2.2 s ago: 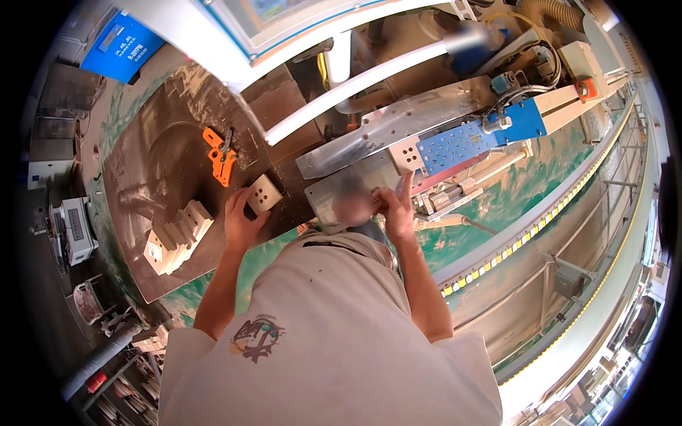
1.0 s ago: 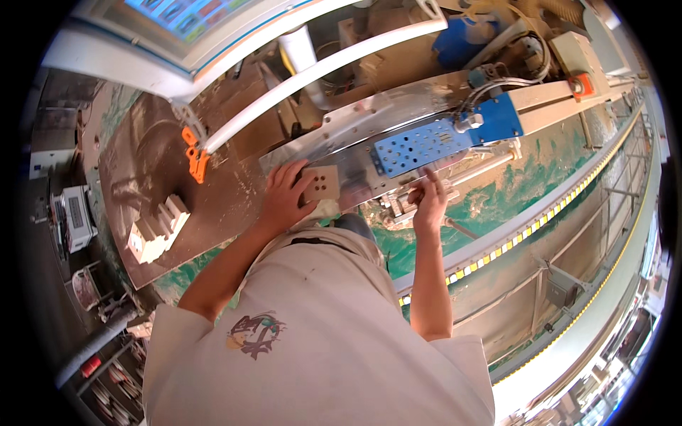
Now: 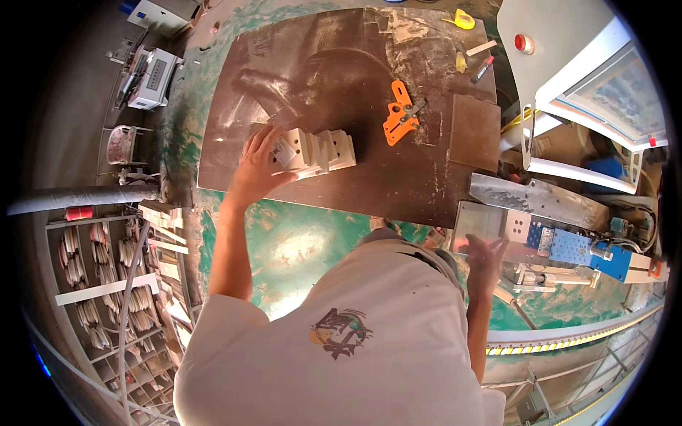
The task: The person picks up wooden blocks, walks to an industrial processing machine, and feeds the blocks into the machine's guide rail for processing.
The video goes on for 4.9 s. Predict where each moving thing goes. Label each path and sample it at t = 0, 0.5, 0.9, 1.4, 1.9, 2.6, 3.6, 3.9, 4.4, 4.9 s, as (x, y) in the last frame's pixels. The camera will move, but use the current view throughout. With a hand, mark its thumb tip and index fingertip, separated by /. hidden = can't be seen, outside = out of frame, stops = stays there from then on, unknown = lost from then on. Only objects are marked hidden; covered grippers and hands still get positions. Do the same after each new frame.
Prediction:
small drilled wooden block: (518, 226) (515, 226) (520, 228) (565, 231) hidden hidden hidden hidden hidden hidden
small drilled wooden block with label: (283, 152) (403, 202) (415, 197) (443, 209) (501, 230) (516, 224) (520, 227) (537, 228) (574, 233) hidden
small drilled wooden block with label: hidden (283, 151) (283, 151) (283, 151) (283, 151) (283, 151) (367, 169) (417, 188) (420, 197) (511, 235)
left hand: (290, 166)/(281, 130) (389, 223)/(398, 178) (398, 215)/(410, 178) (419, 223)/(435, 193) (481, 242)/(498, 219) (482, 219)/(487, 197) (361, 196)/(365, 151) (411, 209)/(412, 170) (404, 212)/(417, 179) (491, 242)/(508, 221)
right hand: (477, 250)/(479, 236) (483, 245)/(500, 242) (491, 247)/(506, 242) (540, 254)/(542, 247) (569, 260)/(573, 249) (488, 252)/(500, 238) (485, 243)/(504, 243) (506, 246)/(520, 243) (548, 255)/(552, 248) (550, 266)/(554, 256)

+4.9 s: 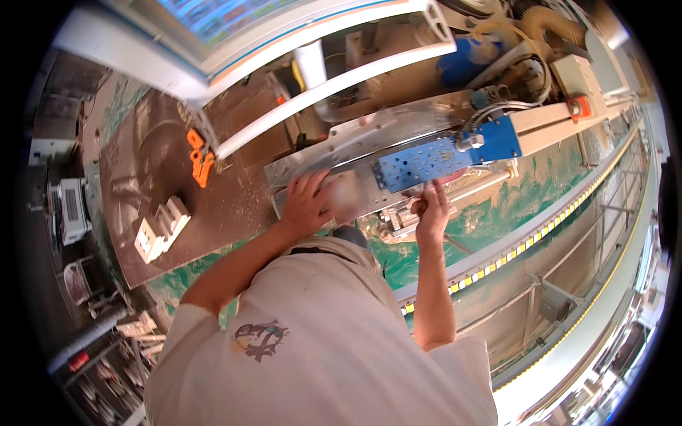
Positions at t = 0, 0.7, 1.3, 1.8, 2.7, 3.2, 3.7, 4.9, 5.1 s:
small drilled wooden block with label: (343, 194) (360, 178) (362, 174) (376, 168) hidden hidden hidden hidden hidden
small drilled wooden block with label: (147, 242) (147, 242) (158, 237) (243, 212) (341, 198) (349, 179) (356, 178) (383, 166) (420, 143)
small drilled wooden block with label: hidden hidden hidden (150, 240) (150, 240) (150, 240) (150, 237) (236, 210) (236, 211)
left hand: (333, 210)/(333, 182) (176, 219)/(164, 208) (170, 251)/(151, 220) (251, 231)/(232, 197) (331, 219)/(331, 190) (270, 193)/(264, 179) (165, 245)/(146, 221) (239, 228)/(225, 196) (240, 227)/(223, 198)
right hand: (427, 191)/(432, 177) (342, 213)/(331, 214) (333, 211)/(368, 192) (351, 206)/(381, 191) (439, 180)/(443, 169) (327, 222)/(354, 196) (336, 217)/(358, 198) (365, 203)/(390, 182) (400, 188)/(404, 176)

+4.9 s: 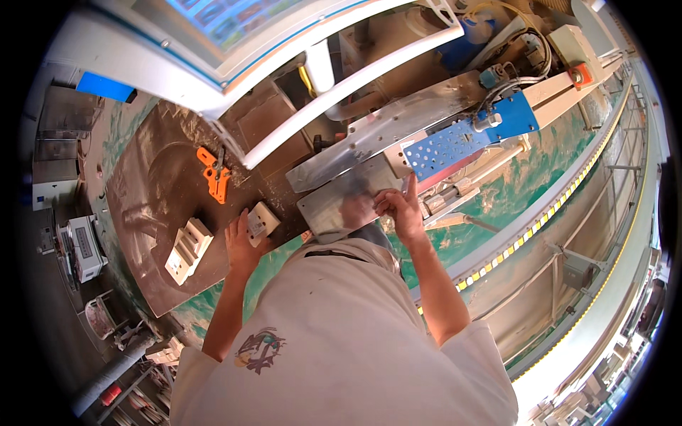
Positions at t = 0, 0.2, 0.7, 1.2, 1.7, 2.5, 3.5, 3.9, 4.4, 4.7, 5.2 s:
small drilled wooden block with label: (403, 157) (435, 129) hidden hidden hidden hidden hidden hidden hidden hidden hidden
small drilled wooden block with label: (260, 223) (260, 224) (359, 200) (370, 175) (370, 175) (376, 174) hidden hidden hidden hidden hidden
small drilled wooden block with label: (178, 264) (178, 264) (178, 264) (178, 264) (180, 263) (266, 237) (349, 205) (367, 179) (372, 176) stops
small drilled wooden block with label: hidden hidden hidden hidden hidden (180, 261) (180, 261) (180, 261) (180, 261) (187, 257) (244, 242)
left hand: (265, 241)/(246, 210) (266, 239)/(245, 212) (353, 221)/(349, 190) (357, 194)/(343, 173) (195, 270)/(172, 249) (277, 251)/(260, 221) (343, 226)/(335, 190) (372, 198)/(353, 163) (216, 230)/(200, 218) (198, 270)/(174, 247) (256, 260)/(231, 232)
right hand: (391, 196)/(411, 172) (422, 176)/(424, 164) (467, 155)/(472, 138) (370, 221)/(376, 197) (362, 215)/(354, 208) (358, 213)/(382, 191) (460, 156)/(460, 142) (401, 206)/(396, 195) (360, 218)/(356, 205) (362, 214)/(380, 194) (352, 216)/(381, 193)

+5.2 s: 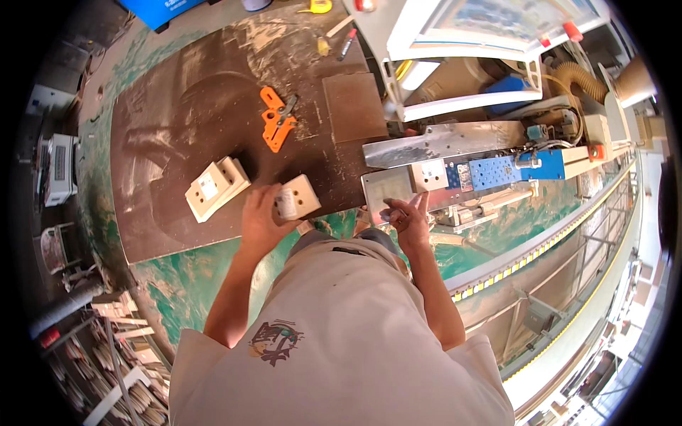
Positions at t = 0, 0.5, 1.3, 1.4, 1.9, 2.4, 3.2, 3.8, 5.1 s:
small drilled wooden block with label: (428, 175) (453, 171) hidden hidden hidden hidden hidden hidden hidden
small drilled wooden block with label: (295, 199) (304, 192) (421, 186) (421, 184) (423, 176) (427, 177) (432, 175) (495, 156) hidden
small drilled wooden block with label: (208, 187) (208, 187) (208, 187) (208, 187) (208, 187) (210, 187) (311, 189) (384, 193) (438, 177)
left hand: (294, 223)/(279, 185) (299, 213)/(294, 177) (408, 204)/(415, 173) (410, 200)/(415, 170) (395, 183)/(391, 154) (212, 206)/(197, 174) (305, 212)/(304, 178) (372, 214)/(375, 181) (226, 209)/(207, 174)
right hand: (402, 205)/(422, 194) (423, 198)/(437, 189) (495, 182)/(495, 173) (497, 183)/(498, 173) (411, 219)/(416, 198) (400, 211)/(418, 198) (410, 206)/(428, 193) (479, 189)/(481, 178) (414, 213)/(428, 193)

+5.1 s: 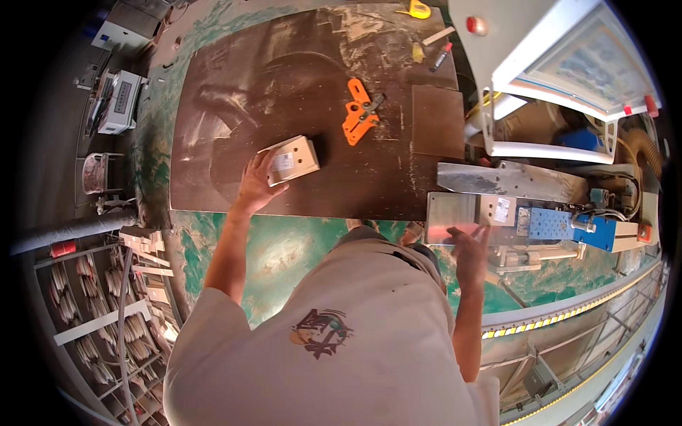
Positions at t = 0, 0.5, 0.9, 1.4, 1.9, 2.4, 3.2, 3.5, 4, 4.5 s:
small drilled wooden block with label: (498, 210) (496, 208) (497, 207) (546, 202) hidden hidden hidden hidden hidden hidden
long drilled wooden block with label: (288, 161) (304, 159) (400, 207) (456, 214) (468, 207) (498, 206) (500, 209) (499, 208) (511, 207) (554, 203)
long drilled wooden block with label: hidden (285, 160) (285, 160) (285, 160) (285, 160) (285, 160) (320, 172) (361, 197) (422, 212) (476, 206)
left hand: (285, 186)/(274, 149) (300, 183)/(295, 148) (377, 228)/(389, 192) (429, 229)/(441, 201) (438, 219)/(455, 191) (476, 208)/(480, 175) (310, 194)/(310, 162) (345, 219)/(353, 187) (403, 229)/(416, 199) (460, 222)/(473, 197)
right hand: (466, 239)/(483, 223) (468, 232)/(486, 222) (469, 229)/(488, 223) (521, 228)/(524, 219) (546, 233)/(550, 225) (471, 239)/(482, 223) (473, 228)/(496, 222) (472, 230)/(493, 221) (487, 228)/(504, 215) (534, 230)/(537, 223)

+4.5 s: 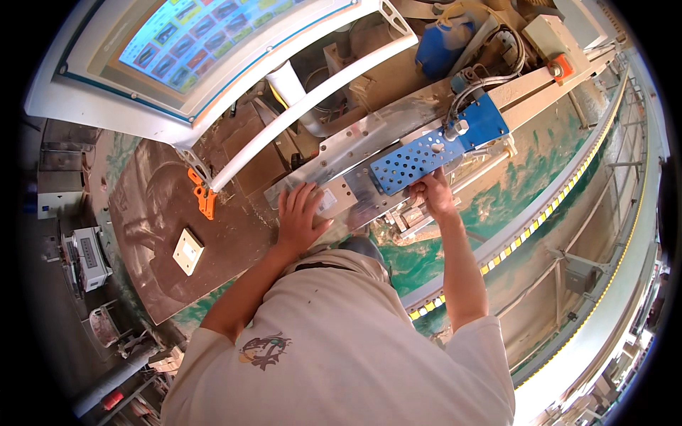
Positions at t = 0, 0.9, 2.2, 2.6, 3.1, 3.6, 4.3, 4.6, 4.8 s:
long drilled wooden block with label: (329, 200) (350, 187) (355, 185) (401, 147) hidden hidden hidden hidden hidden
wide drilled wooden block with label: (189, 251) (189, 251) (252, 244) (256, 243) (333, 215) (347, 194) stops
orange edge band cutter: (202, 195) (202, 195) (202, 195) (202, 195) (202, 195) (202, 195) (205, 189) (204, 146) (203, 137)
left hand: (329, 222)/(321, 194) (224, 226)/(205, 215) (264, 261)/(247, 234) (261, 265)/(250, 235) (329, 238)/(321, 207) (331, 210)/(322, 188) (218, 208)/(203, 198) (217, 169)/(206, 162) (225, 188)/(218, 179)
right hand: (419, 175)/(422, 164) (329, 231)/(357, 207) (349, 218)/(356, 199) (402, 189)/(400, 181) (437, 169)/(435, 159) (345, 234)/(361, 210) (352, 226)/(361, 208) (353, 222)/(359, 206) (356, 221)/(368, 203)

